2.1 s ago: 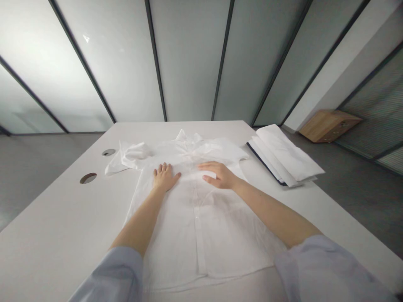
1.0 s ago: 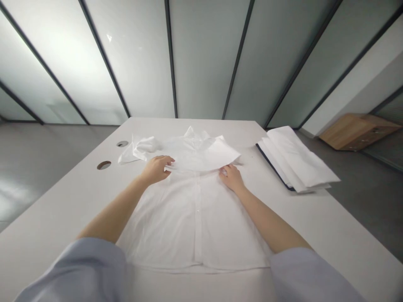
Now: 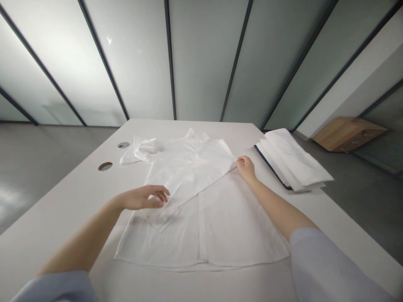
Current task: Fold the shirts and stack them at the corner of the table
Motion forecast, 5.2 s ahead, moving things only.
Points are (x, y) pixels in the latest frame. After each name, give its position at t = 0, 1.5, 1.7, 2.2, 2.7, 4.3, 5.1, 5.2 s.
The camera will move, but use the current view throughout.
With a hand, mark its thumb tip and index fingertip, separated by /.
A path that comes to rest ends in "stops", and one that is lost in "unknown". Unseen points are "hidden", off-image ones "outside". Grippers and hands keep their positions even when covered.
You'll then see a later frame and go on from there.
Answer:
left hand: (163, 204)/(170, 198) (181, 175)/(179, 167) (199, 192)/(196, 176) (178, 172)/(178, 169) (131, 162)/(127, 162) (179, 172)/(182, 161) (178, 170)/(180, 158) (177, 170)/(179, 158)
right hand: (238, 161)/(236, 160) (220, 169)/(224, 161) (219, 174)/(223, 166) (220, 175)/(224, 167) unknown

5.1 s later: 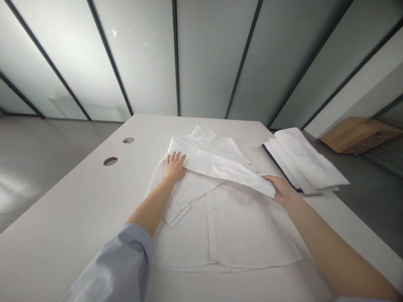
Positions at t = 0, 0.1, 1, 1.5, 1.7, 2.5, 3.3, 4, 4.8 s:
white button-up shirt: (208, 191) (208, 191) (207, 190) (205, 191) (204, 189) (205, 189) (206, 199) (206, 214) (204, 226)
left hand: (182, 168)/(185, 156) (181, 167)/(184, 155) (177, 166)/(178, 158) (173, 166)/(176, 158) (169, 165)/(173, 158) (194, 179)/(200, 174) (182, 172)/(177, 163) (188, 172)/(185, 164) (194, 157)/(192, 153)
right hand: (260, 177)/(252, 175) (260, 185)/(252, 181) (249, 176)/(243, 177) (247, 178)/(242, 180) (247, 179)/(242, 180) (248, 194)/(248, 196) (234, 185)/(234, 177) (226, 175)/(228, 167) (219, 156)/(219, 154)

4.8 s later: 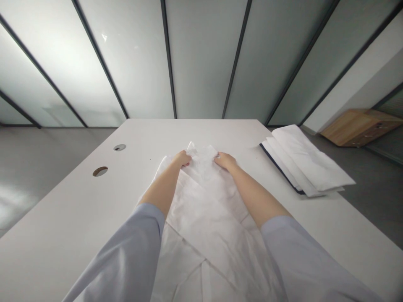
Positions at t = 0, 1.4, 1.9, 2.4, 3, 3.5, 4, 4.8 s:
white button-up shirt: (204, 235) (204, 238) (205, 238) (203, 225) (206, 187) (202, 169) stops
left hand: (190, 161)/(188, 157) (198, 167)/(190, 158) (198, 167)/(189, 156) (210, 194)/(201, 178) (204, 169)/(200, 166) (197, 180)/(191, 169) (200, 183)/(191, 168) (210, 212)/(205, 200)
right hand: (215, 159)/(216, 157) (204, 167)/(211, 158) (204, 165)/(213, 157) (210, 158)/(212, 149) (208, 188)/(212, 175) (214, 168)/(214, 160) (217, 191)/(220, 178) (220, 195)/(227, 197)

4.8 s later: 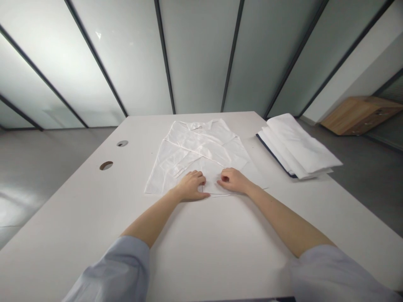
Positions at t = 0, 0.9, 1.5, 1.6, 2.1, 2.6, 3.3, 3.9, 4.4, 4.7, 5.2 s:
white button-up shirt: (201, 157) (203, 157) (203, 158) (203, 158) (202, 169) (201, 166) (202, 168) (199, 166) (201, 156) stops
left hand: (208, 197)/(204, 187) (192, 188)/(196, 185) (151, 189)/(162, 182) (150, 188)/(160, 184) (126, 160)/(129, 159) (159, 148)/(159, 148) (187, 155)/(178, 148) (205, 172)/(198, 170) (200, 163)/(197, 157) (189, 164)/(183, 156) (169, 166)/(167, 158)
right hand: (218, 182)/(224, 183) (228, 187)/(221, 183) (256, 185)/(243, 181) (258, 184)/(246, 181) (289, 154)/(285, 154) (237, 138)/(235, 139) (217, 153)/(221, 148) (222, 152)/(225, 149) (203, 163)/(202, 159) (217, 163)/(220, 156) (235, 163)/(238, 157)

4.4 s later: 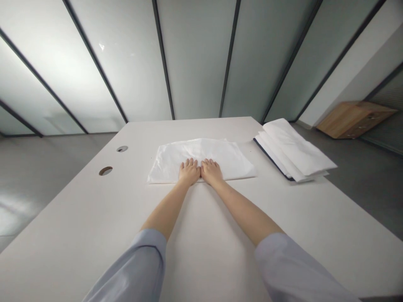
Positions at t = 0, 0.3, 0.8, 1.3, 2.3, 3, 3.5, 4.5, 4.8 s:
white button-up shirt: (200, 160) (201, 161) (201, 161) (198, 158) (203, 174) (203, 176) (203, 178) (209, 135) (204, 155)
left hand: (199, 167)/(196, 161) (188, 168)/(182, 160) (169, 171)/(166, 163) (174, 172)/(171, 164) (181, 161)/(177, 162) (180, 161)/(172, 151) (184, 170)/(183, 159) (177, 123)/(178, 113) (178, 166)/(181, 161)
right hand: (202, 167)/(201, 164) (216, 167)/(219, 160) (234, 167)/(237, 161) (214, 181)/(210, 177) (227, 164)/(229, 165) (226, 164)/(228, 154) (227, 169)/(222, 159) (240, 122)/(238, 116) (231, 168)/(225, 160)

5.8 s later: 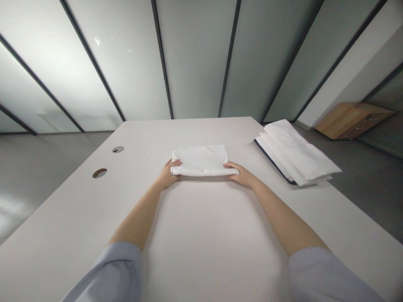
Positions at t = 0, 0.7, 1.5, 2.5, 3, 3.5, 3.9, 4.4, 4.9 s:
white button-up shirt: (201, 161) (203, 163) (202, 168) (201, 169) (205, 176) (206, 181) (206, 180) (208, 175) (207, 176)
left hand: (180, 175)/(183, 164) (177, 165)/(176, 168) (174, 166)/(174, 154) (174, 163)/(170, 156) (179, 163)/(180, 163) (179, 171)/(182, 168) (178, 167)/(178, 167) (169, 161)/(169, 159) (168, 161)/(169, 160)
right hand: (227, 176)/(223, 168) (228, 167)/(224, 164) (227, 163)/(229, 158) (210, 167)/(216, 163) (215, 177)/(220, 170) (217, 179)/(220, 172) (217, 178)/(220, 171) (216, 177)/(224, 172) (213, 175)/(215, 174)

